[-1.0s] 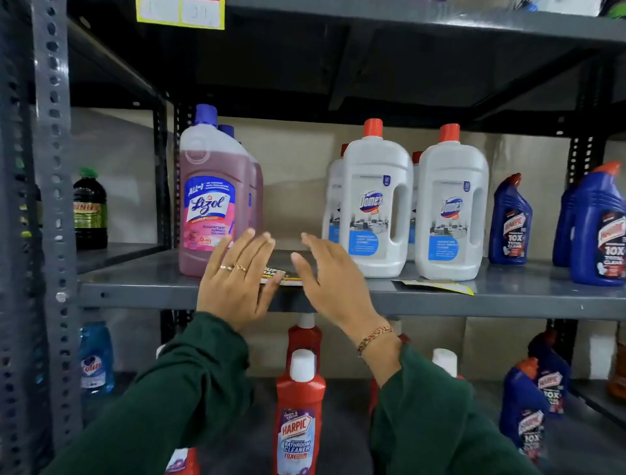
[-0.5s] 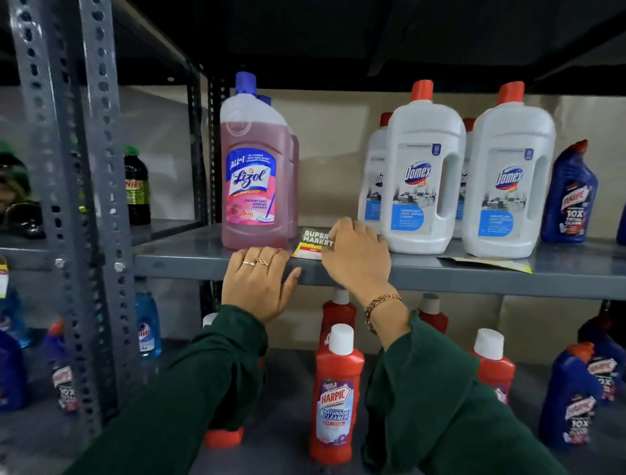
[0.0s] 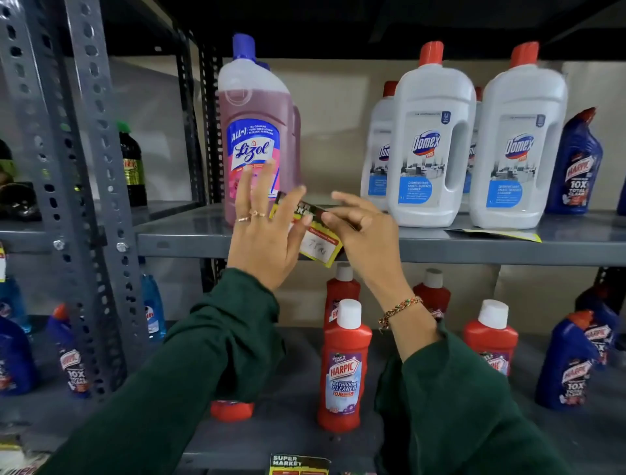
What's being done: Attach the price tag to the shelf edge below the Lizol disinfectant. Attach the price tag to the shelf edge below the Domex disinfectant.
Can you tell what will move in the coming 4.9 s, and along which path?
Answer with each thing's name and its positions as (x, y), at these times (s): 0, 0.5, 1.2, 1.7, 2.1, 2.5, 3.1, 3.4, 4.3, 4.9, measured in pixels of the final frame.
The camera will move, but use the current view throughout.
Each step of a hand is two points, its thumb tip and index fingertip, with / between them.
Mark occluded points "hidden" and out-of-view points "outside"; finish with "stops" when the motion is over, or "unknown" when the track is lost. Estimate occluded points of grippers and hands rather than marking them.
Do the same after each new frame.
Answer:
yellow price tag marked 150/75 Rs: (311, 233) (273, 278) (269, 263) stops
yellow price tag marked 200/160 Rs: (497, 234) (497, 234) (497, 234) (497, 234) (497, 234) (497, 234) (466, 234) (492, 240) (495, 280) (488, 265)
left hand: (308, 210)/(296, 188) (266, 251)/(258, 256) (263, 235)/(259, 240) (267, 231)/(267, 228) (250, 225)/(256, 229) (225, 214)/(246, 186) (457, 237)/(436, 248) (475, 220)/(466, 215) (496, 255)/(493, 259) (486, 241)/(481, 241)
right hand: (326, 215)/(323, 209) (290, 252)/(293, 251) (284, 233)/(293, 243) (276, 232)/(298, 228) (292, 229)/(294, 231) (331, 226)/(309, 216) (496, 229)/(491, 233) (510, 224)/(507, 215) (516, 257)/(519, 262) (510, 243)/(519, 247)

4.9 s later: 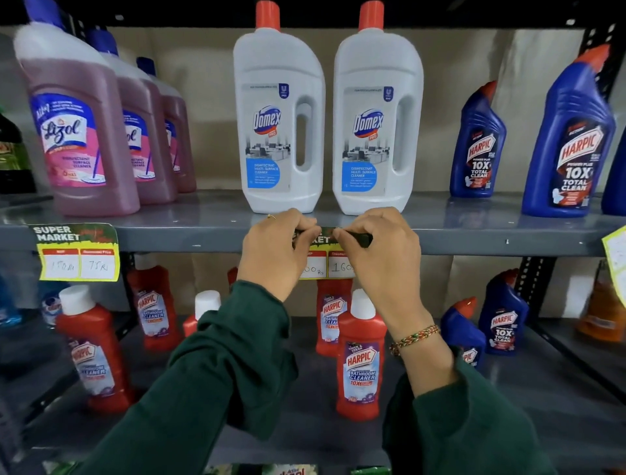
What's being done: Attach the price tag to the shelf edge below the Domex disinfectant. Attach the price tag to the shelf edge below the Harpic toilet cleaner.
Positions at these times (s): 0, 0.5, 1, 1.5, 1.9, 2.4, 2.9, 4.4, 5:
yellow price tag marked 200/160 Rs: (328, 255) (328, 255) (327, 253) (303, 253) stops
yellow price tag marked 120/100 Rs: (617, 262) (617, 262) (617, 262) (617, 262) (600, 250) (607, 254) (619, 260) (607, 260) (602, 257)
left hand: (316, 228)/(312, 229) (313, 224)/(312, 224) (285, 224)/(297, 205) (397, 216)/(410, 192) (590, 242)/(563, 227) (580, 237)/(562, 223) outside/(625, 241) outside/(604, 226) (596, 230)/(604, 216)
right hand: (337, 231)/(350, 235) (335, 225)/(350, 232) (358, 239)/(360, 220) (481, 232)/(468, 199) (623, 256)/outside outside outside outside outside

